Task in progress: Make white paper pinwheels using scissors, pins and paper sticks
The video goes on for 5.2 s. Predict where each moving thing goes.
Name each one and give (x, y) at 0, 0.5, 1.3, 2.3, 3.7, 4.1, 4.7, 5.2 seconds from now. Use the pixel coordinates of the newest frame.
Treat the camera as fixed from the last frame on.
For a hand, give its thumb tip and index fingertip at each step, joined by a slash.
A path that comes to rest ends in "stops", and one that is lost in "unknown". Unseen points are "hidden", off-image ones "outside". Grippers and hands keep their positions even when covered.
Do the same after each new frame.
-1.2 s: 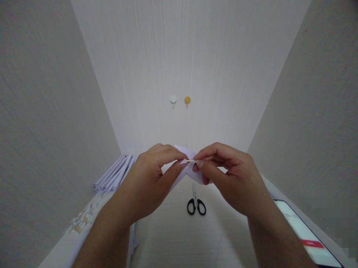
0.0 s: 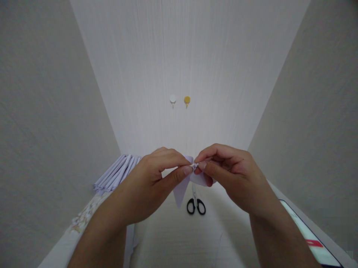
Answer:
white paper pinwheel head with pin: (189, 174) (187, 181) (187, 163) (189, 163) (192, 156) (192, 157) (193, 153) (193, 158)
left hand: (192, 168)/(202, 174) (191, 182)/(182, 177) (186, 164)/(178, 171) (182, 161)/(185, 163) (185, 159)/(190, 162) (185, 160)/(193, 162) (180, 154)/(187, 140) (184, 158)/(192, 157)
right hand: (199, 163)/(196, 166) (199, 174)/(196, 176) (200, 162)/(195, 166) (199, 164)/(196, 164) (203, 159)/(198, 161) (206, 158)/(200, 159) (207, 156)/(204, 156) (204, 159)/(202, 160)

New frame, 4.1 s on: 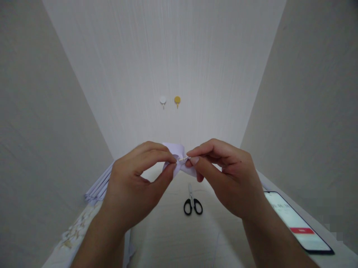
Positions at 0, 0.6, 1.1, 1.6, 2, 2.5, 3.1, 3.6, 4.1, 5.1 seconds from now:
white paper pinwheel head with pin: (180, 159) (180, 155) (180, 160) (179, 165) (180, 167) (178, 184) (179, 184) (176, 172) (185, 144) (182, 141)
left hand: (173, 162)/(180, 164) (167, 157)/(173, 142) (171, 161)/(179, 159) (174, 163)/(180, 162) (176, 166)/(181, 165) (177, 173)/(181, 179) (179, 171)/(183, 174) (165, 151)/(160, 133) (181, 158)/(175, 154) (186, 152)/(190, 146)
right hand: (193, 159)/(188, 161) (194, 157)/(191, 157) (191, 160)/(189, 161) (192, 160)/(190, 159) (192, 162)/(190, 162) (189, 169)/(186, 171) (186, 171)/(185, 173) (191, 165)/(190, 166) (202, 145)/(202, 144) (192, 152)/(194, 153)

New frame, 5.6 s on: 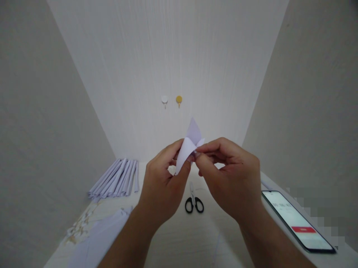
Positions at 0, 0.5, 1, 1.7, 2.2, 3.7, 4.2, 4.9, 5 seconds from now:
white paper pinwheel head with pin: (190, 146) (192, 151) (194, 154) (200, 151) (194, 152) (191, 153) (188, 155) stops
left hand: (193, 156)/(197, 143) (194, 162)/(202, 144) (185, 154)/(187, 150) (189, 157)/(193, 149) (182, 158)/(187, 153) (179, 152)/(181, 152) (176, 153)/(179, 157) (178, 156)/(183, 159) (178, 157)/(183, 159)
right hand: (199, 154)/(196, 154) (200, 156)/(197, 158) (197, 155)/(198, 156) (201, 152)/(204, 149) (195, 155)/(203, 148) (194, 151)/(198, 169) (190, 150)/(187, 159) (190, 153)/(187, 160) (189, 153)/(186, 160)

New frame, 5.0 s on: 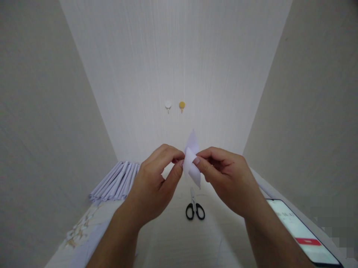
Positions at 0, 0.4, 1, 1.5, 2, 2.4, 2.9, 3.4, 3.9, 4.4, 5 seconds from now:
white paper pinwheel head with pin: (191, 159) (181, 159) (178, 191) (183, 196) (183, 197) (182, 198) (181, 196) (183, 198) (183, 197) stops
left hand: (182, 162)/(187, 164) (181, 163)/(183, 161) (179, 197)/(179, 199) (184, 207)/(184, 205) (184, 208)/(184, 206) (187, 210)/(184, 209) (180, 204)/(179, 209) (184, 206)/(183, 209) (183, 204)/(182, 208) (183, 202)/(186, 202) (182, 203)/(185, 204)
right hand: (193, 159)/(190, 165) (202, 147)/(205, 157) (186, 195)/(187, 192) (187, 199)/(188, 199) (187, 199)/(188, 203) (186, 198)/(190, 202) (192, 195)/(191, 184) (186, 199)/(188, 200) (188, 197)/(188, 197) (187, 198)/(187, 198) (184, 197)/(185, 198)

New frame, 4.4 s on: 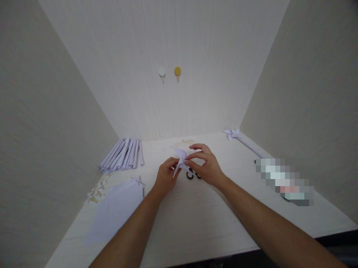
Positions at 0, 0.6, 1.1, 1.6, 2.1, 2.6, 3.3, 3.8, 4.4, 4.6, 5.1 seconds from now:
left hand: (183, 165)/(186, 165) (183, 166)/(185, 166) (183, 166)/(186, 167) (183, 163)/(183, 165) (181, 162)/(181, 164) (180, 163)/(182, 164) (182, 166)/(184, 168) (181, 167)/(181, 171) (181, 167)/(182, 168) stops
right hand: (187, 161)/(187, 161) (185, 160)/(185, 161) (185, 160)/(186, 162) (188, 158)/(188, 153) (186, 159)/(191, 159) (189, 158)/(189, 156) (186, 162)/(186, 163) stops

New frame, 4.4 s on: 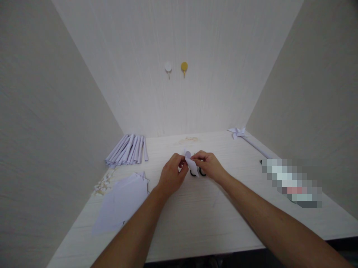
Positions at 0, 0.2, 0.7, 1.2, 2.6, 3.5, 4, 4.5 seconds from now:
left hand: (186, 164)/(187, 165) (185, 164)/(187, 165) (185, 164)/(188, 165) (185, 163)/(187, 165) (181, 163)/(185, 160) (138, 144)/(140, 144) unknown

